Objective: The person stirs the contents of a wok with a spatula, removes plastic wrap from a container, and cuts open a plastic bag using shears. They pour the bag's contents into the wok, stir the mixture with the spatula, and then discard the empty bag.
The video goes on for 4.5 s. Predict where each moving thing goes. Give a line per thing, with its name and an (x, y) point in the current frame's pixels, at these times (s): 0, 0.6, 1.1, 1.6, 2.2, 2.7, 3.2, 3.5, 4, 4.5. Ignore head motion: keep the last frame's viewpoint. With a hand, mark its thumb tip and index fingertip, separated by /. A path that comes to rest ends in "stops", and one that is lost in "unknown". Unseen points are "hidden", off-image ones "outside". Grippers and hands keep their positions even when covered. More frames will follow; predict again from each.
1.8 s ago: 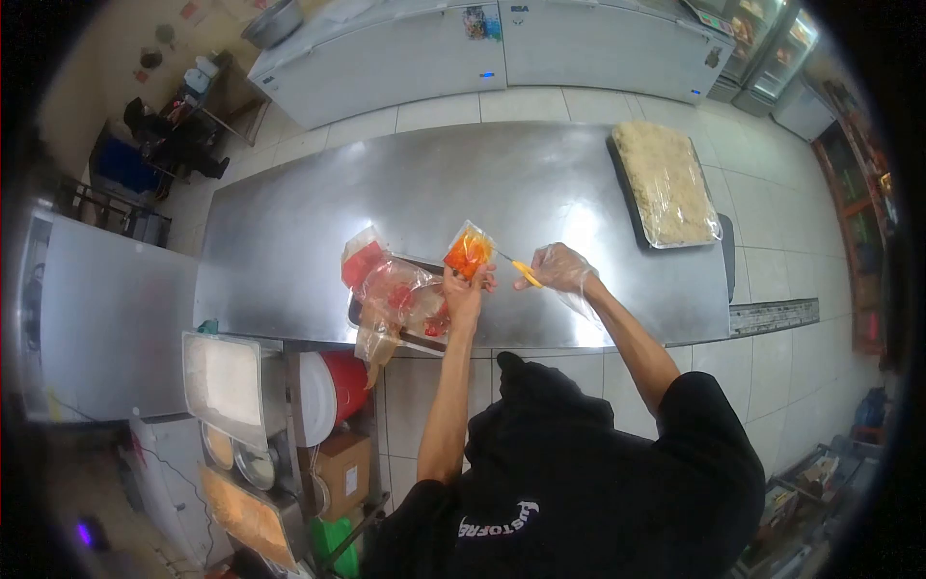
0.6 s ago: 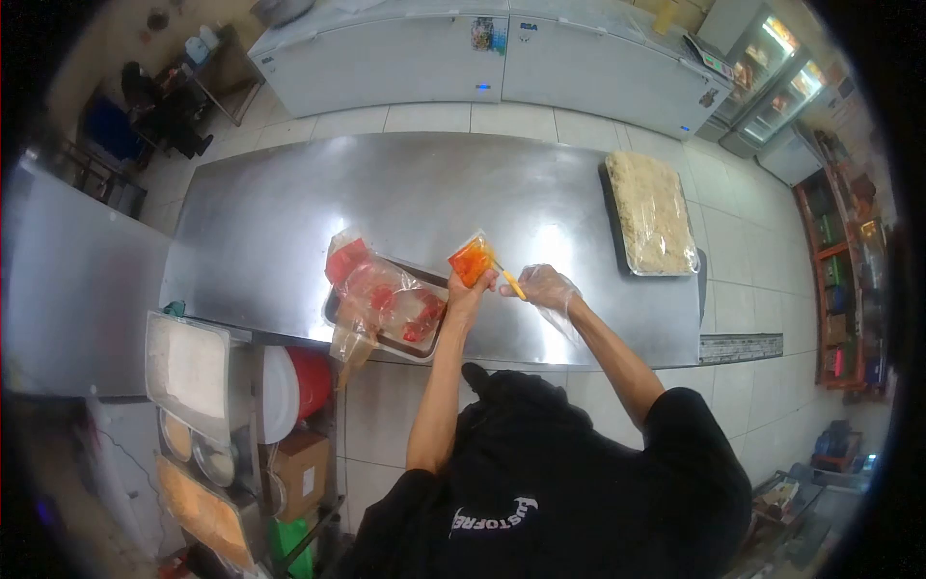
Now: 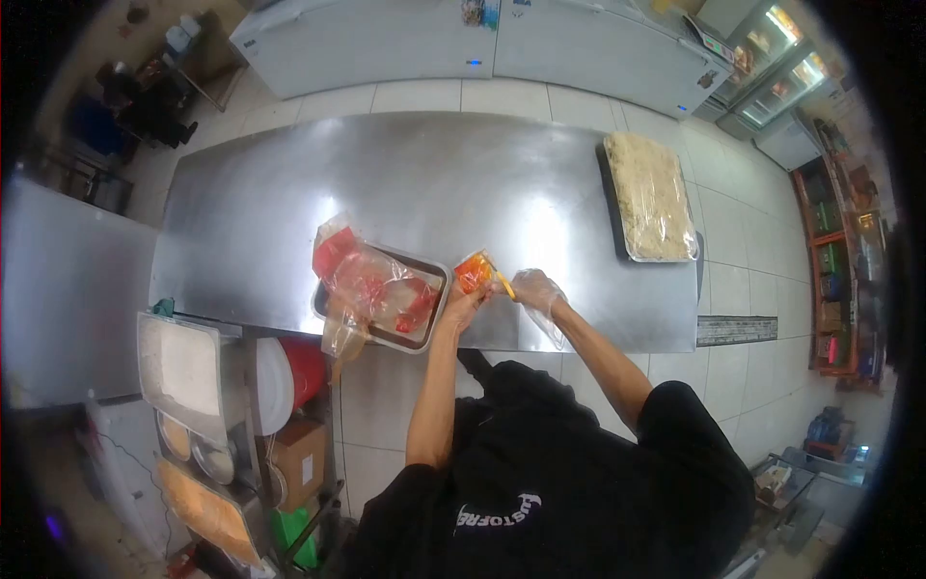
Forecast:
small clear plastic bag of orange paste: (473, 271) (479, 278) (484, 279) (457, 318) outside outside outside outside outside outside
yellow-handled shears: (503, 282) (507, 292) (515, 290) (536, 289) (577, 567) hidden hidden hidden hidden hidden
left hand: (489, 278)/(485, 267) (491, 282)/(488, 275) (488, 286)/(489, 281) (463, 328)/(463, 311) outside outside outside outside outside outside
right hand: (493, 283)/(518, 293) (496, 293)/(519, 307) (504, 289)/(524, 302) (535, 298)/(546, 291) outside outside outside outside outside outside

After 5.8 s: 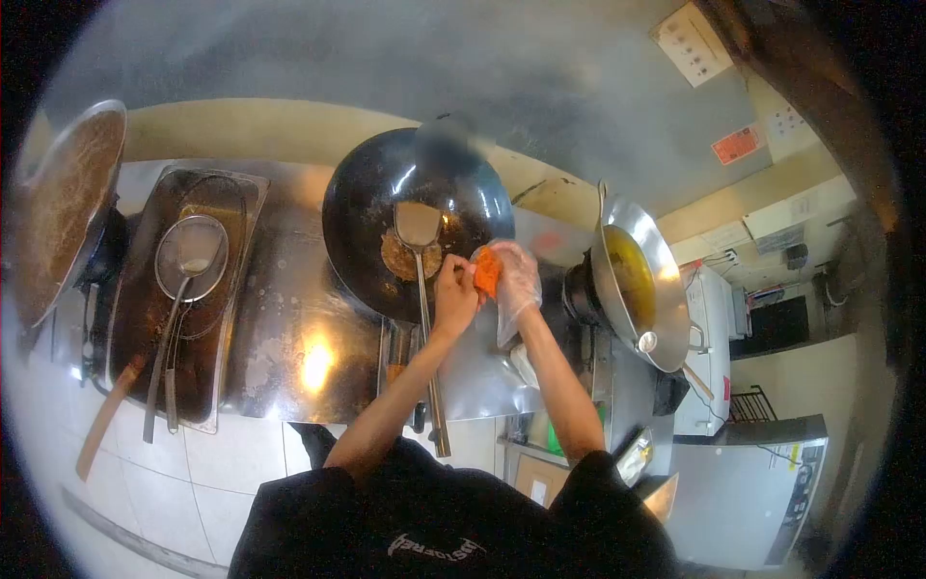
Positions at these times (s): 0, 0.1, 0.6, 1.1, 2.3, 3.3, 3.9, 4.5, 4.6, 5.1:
small clear plastic bag of orange paste: (486, 271) (484, 271) (477, 277) (460, 263) (451, 238) (444, 235) (444, 240) (455, 239) (453, 237) (434, 240)
long metal wok spatula: (425, 314) (425, 314) (425, 314) (425, 314) (401, 319) (393, 308) (387, 311) stops
left hand: (474, 261)/(471, 264) (474, 261)/(471, 264) (468, 273)/(464, 268) (437, 382)/(414, 373) (401, 368)/(398, 368) (389, 363)/(390, 364) (384, 368)/(384, 367) stops
right hand: (499, 244)/(496, 246) (498, 248)/(495, 247) (479, 262)/(474, 259) (458, 271)/(458, 252) (443, 243)/(448, 232) (445, 251)/(439, 231) (445, 247)/(459, 240) (475, 219)/(471, 212) (473, 230)/(475, 222) (442, 236)/(450, 233)

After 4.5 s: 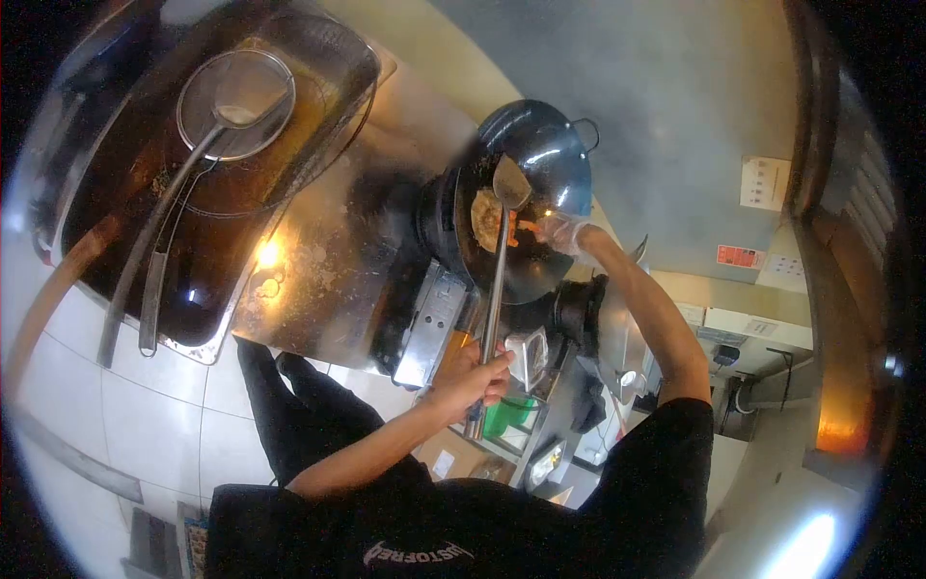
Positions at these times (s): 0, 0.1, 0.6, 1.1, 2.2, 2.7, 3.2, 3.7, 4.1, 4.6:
small clear plastic bag of orange paste: (534, 227) (534, 225) (534, 226) (537, 226) (683, 486) (531, 552) (544, 551) outside outside outside
long metal wok spatula: (496, 287) (496, 286) (496, 288) (496, 292) (481, 313) stops
left hand: (513, 353)/(502, 352) (514, 354)/(503, 352) (513, 354)/(501, 352) (515, 361)/(503, 357) (560, 440)/(565, 416) (450, 518)/(450, 506) (506, 505)/(504, 498) (507, 539)/(503, 531) (452, 508)/(450, 500) (390, 564)/(390, 555)
right hand: (562, 222)/(563, 214) (557, 231)/(561, 224) (546, 228)/(551, 227) (546, 226)/(547, 219) (640, 438)/(637, 418) (506, 529)/(505, 521) (525, 530)/(523, 526) outside outside outside

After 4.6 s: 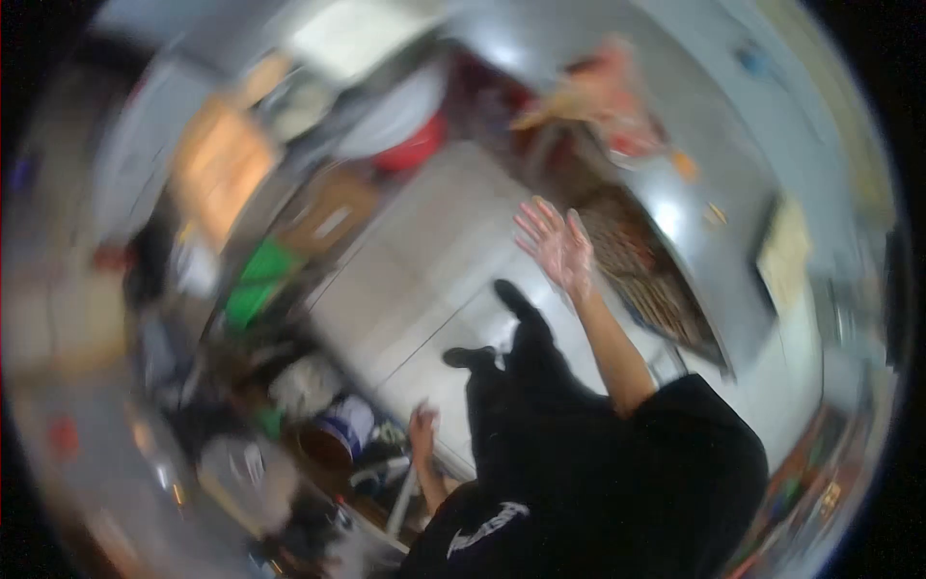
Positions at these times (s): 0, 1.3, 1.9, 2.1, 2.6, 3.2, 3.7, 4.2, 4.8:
long metal wok spatula: (313, 569) (313, 569) (313, 569) (313, 569) (313, 569) (313, 569) (313, 569) (264, 570) (271, 562)
left hand: (432, 408)/(427, 398) outside outside outside outside outside outside (335, 578)/(335, 568) outside
right hand: (578, 209)/(541, 199) outside outside outside outside outside outside (252, 578)/(252, 575) (259, 570)/(257, 571)

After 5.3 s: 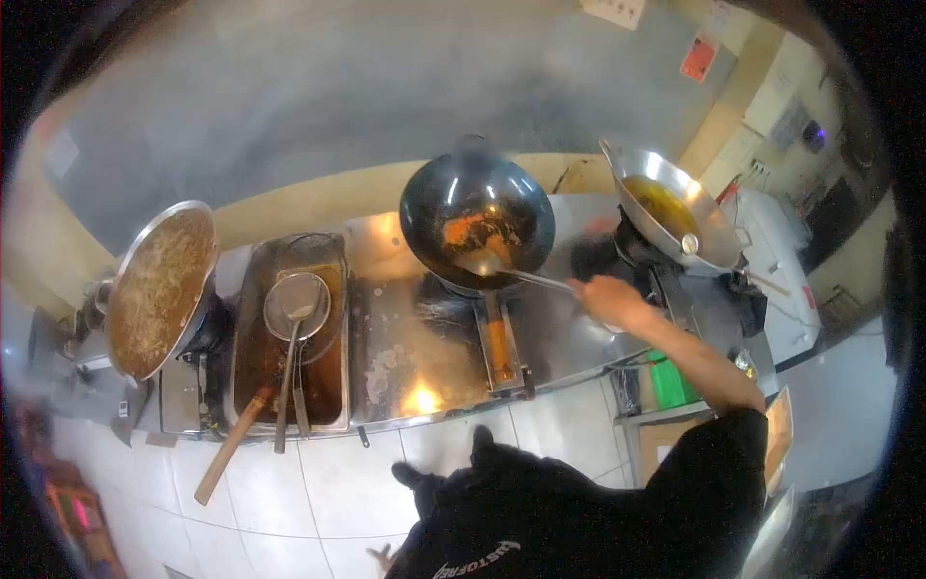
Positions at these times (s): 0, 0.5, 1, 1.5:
long metal wok spatula: (538, 279) (510, 276) (498, 267) (535, 207)
right hand: (585, 290)/(584, 279) (548, 295)/(547, 281) (526, 289)/(529, 273) (573, 180)/(579, 172)

